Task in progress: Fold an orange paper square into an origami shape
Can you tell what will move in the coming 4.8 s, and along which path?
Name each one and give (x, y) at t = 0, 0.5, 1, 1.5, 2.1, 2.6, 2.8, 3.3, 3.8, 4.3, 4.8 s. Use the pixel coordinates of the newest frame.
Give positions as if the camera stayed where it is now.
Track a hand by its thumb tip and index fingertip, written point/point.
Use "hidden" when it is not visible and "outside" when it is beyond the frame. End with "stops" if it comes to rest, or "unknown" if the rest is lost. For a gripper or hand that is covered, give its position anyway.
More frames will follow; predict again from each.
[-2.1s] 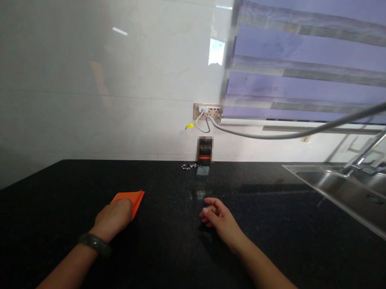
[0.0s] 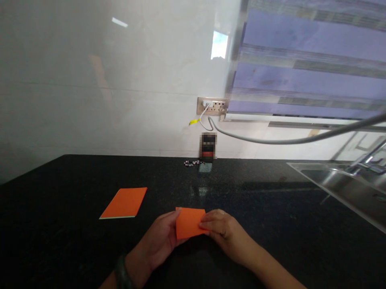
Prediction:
orange origami paper sheet: (191, 222) (195, 214) (197, 215) (198, 220) (198, 222) (199, 223) (199, 223) (199, 224) (197, 232) (197, 234) (199, 226)
left hand: (183, 209)/(192, 211) (187, 213)/(193, 206) (191, 213)/(194, 208) (198, 226)/(194, 212) (196, 223)/(193, 218) (195, 220)/(194, 224) (194, 220)/(194, 225) (195, 221)/(195, 223) (194, 223)/(198, 230) (195, 223)/(199, 229) (196, 220)/(198, 226)
right hand: (206, 231)/(197, 226) (210, 223)/(208, 224) (208, 220)/(211, 219) (209, 217)/(211, 201) (208, 214)/(213, 223) (209, 212)/(216, 224) (210, 212)/(215, 223) (210, 212)/(217, 224) (205, 220)/(211, 228) (206, 217)/(208, 226) (199, 226)/(198, 223)

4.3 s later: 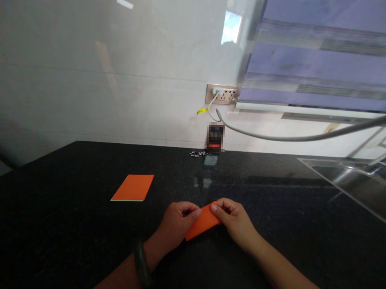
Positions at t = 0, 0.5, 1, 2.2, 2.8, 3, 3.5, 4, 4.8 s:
orange origami paper sheet: (203, 221) (204, 213) (202, 211) (205, 222) (205, 223) (195, 206) (209, 218) (201, 215) (203, 210)
left hand: (201, 210)/(204, 216) (202, 207)/(203, 213) (199, 204)/(200, 210) (197, 214)/(201, 220) (201, 215)/(200, 222) (185, 198)/(184, 205) (192, 203)/(189, 212) (201, 203)/(209, 214) (200, 205)/(208, 203)
right hand: (212, 206)/(213, 214) (205, 213)/(204, 211) (208, 209)/(210, 215) (215, 220)/(210, 225) (213, 223)/(207, 226) (229, 207)/(224, 207) (215, 210)/(216, 221) (205, 208)/(205, 218) (211, 211)/(214, 225)

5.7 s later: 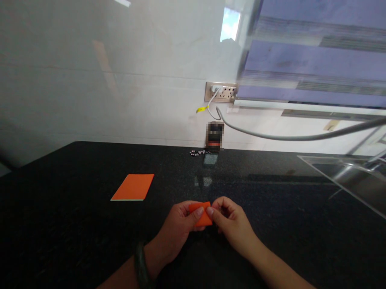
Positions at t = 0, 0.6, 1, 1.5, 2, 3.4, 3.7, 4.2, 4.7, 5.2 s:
orange origami paper sheet: (202, 214) (208, 237) (205, 229) (202, 231) (200, 222) (206, 226) (203, 223) (203, 224) (204, 218) (203, 225)
left hand: (205, 208)/(209, 208) (209, 226)/(209, 236) (206, 218)/(209, 229) (205, 217)/(208, 225) (199, 208)/(202, 215) (203, 213)/(207, 223) (201, 212)/(205, 221) (202, 211)/(205, 218) (201, 206)/(203, 214) (203, 206)/(205, 218)
right hand: (208, 208)/(212, 213) (208, 222)/(213, 228) (209, 217)/(211, 224) (208, 219)/(211, 228) (208, 216)/(210, 226) (208, 209)/(213, 220) (208, 211)/(211, 221) (208, 211)/(215, 224) (210, 212)/(213, 226) (208, 209)/(210, 222)

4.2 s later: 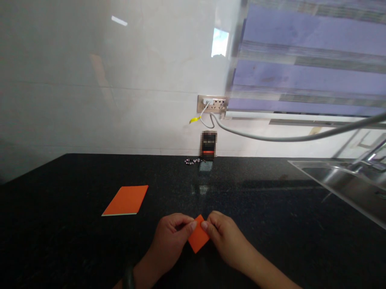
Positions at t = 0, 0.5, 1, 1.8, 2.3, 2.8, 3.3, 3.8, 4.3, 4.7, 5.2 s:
orange origami paper sheet: (198, 236) (199, 230) (198, 237) (201, 236) (197, 236) (198, 236) (191, 238) (190, 237) (192, 236) (194, 239) (194, 240)
left hand: (197, 222)/(200, 230) (196, 217)/(198, 225) (197, 217)/(200, 229) (200, 223)/(204, 219) (196, 224)/(199, 225) (196, 222)/(201, 224) (194, 221)/(197, 224) (194, 220)/(197, 223) (196, 219)/(196, 223) (199, 222)/(199, 227) (200, 223)/(199, 229)
right hand: (203, 222)/(211, 236) (204, 223)/(208, 237) (203, 220)/(206, 234) (204, 217)/(208, 235) (205, 223)/(199, 226) (208, 221)/(200, 210) (210, 233)/(193, 226) (208, 238)/(192, 226) (206, 238)/(197, 222) (201, 228)/(201, 234) (201, 229)/(205, 236)

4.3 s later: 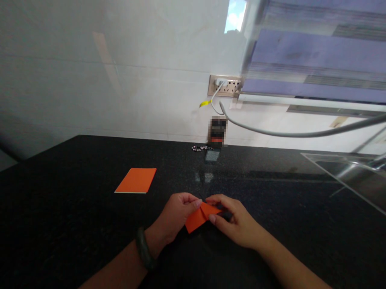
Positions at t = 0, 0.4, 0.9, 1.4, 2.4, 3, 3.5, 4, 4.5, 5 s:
orange origami paper sheet: (199, 217) (201, 219) (201, 220) (200, 222) (205, 208) (213, 211) (204, 201) (208, 211) (203, 213) (201, 214)
left hand: (203, 202)/(203, 205) (207, 204)/(206, 209) (208, 205)/(206, 211) (207, 208)/(205, 215) (202, 197)/(203, 204) (210, 209)/(207, 214) (202, 197)/(204, 202) (208, 204)/(212, 206) (203, 202)/(208, 205) (202, 202)/(207, 205)
right hand: (213, 219)/(204, 204) (207, 210)/(207, 216) (208, 211)/(211, 218) (207, 212)/(209, 219) (207, 200)/(210, 209) (215, 199)/(213, 199) (218, 207)/(210, 195) (214, 200)/(209, 200) (219, 209)/(205, 204) (221, 214)/(204, 210)

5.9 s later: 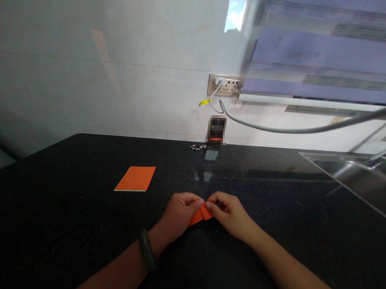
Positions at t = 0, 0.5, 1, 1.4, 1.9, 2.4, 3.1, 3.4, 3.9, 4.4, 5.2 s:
orange origami paper sheet: (201, 213) (203, 214) (203, 213) (203, 216) (207, 204) (207, 204) (209, 203) (206, 201) (206, 203) (206, 203) (208, 199)
left hand: (203, 201)/(206, 207) (205, 202)/(210, 205) (205, 203)/(206, 206) (205, 204)/(206, 209) (202, 196)/(202, 199) (201, 196)/(202, 201) (203, 195)/(204, 203) (200, 193)/(204, 202) (200, 193)/(202, 203) (200, 194)/(206, 202) (200, 193)/(203, 200)
right hand: (207, 203)/(207, 209) (207, 205)/(209, 212) (209, 204)/(210, 212) (207, 205)/(207, 214) (205, 207)/(207, 201) (207, 198)/(209, 204) (210, 194)/(212, 204) (217, 192)/(211, 199) (210, 204)/(209, 202) (210, 204)/(210, 203) (210, 201)/(210, 200)

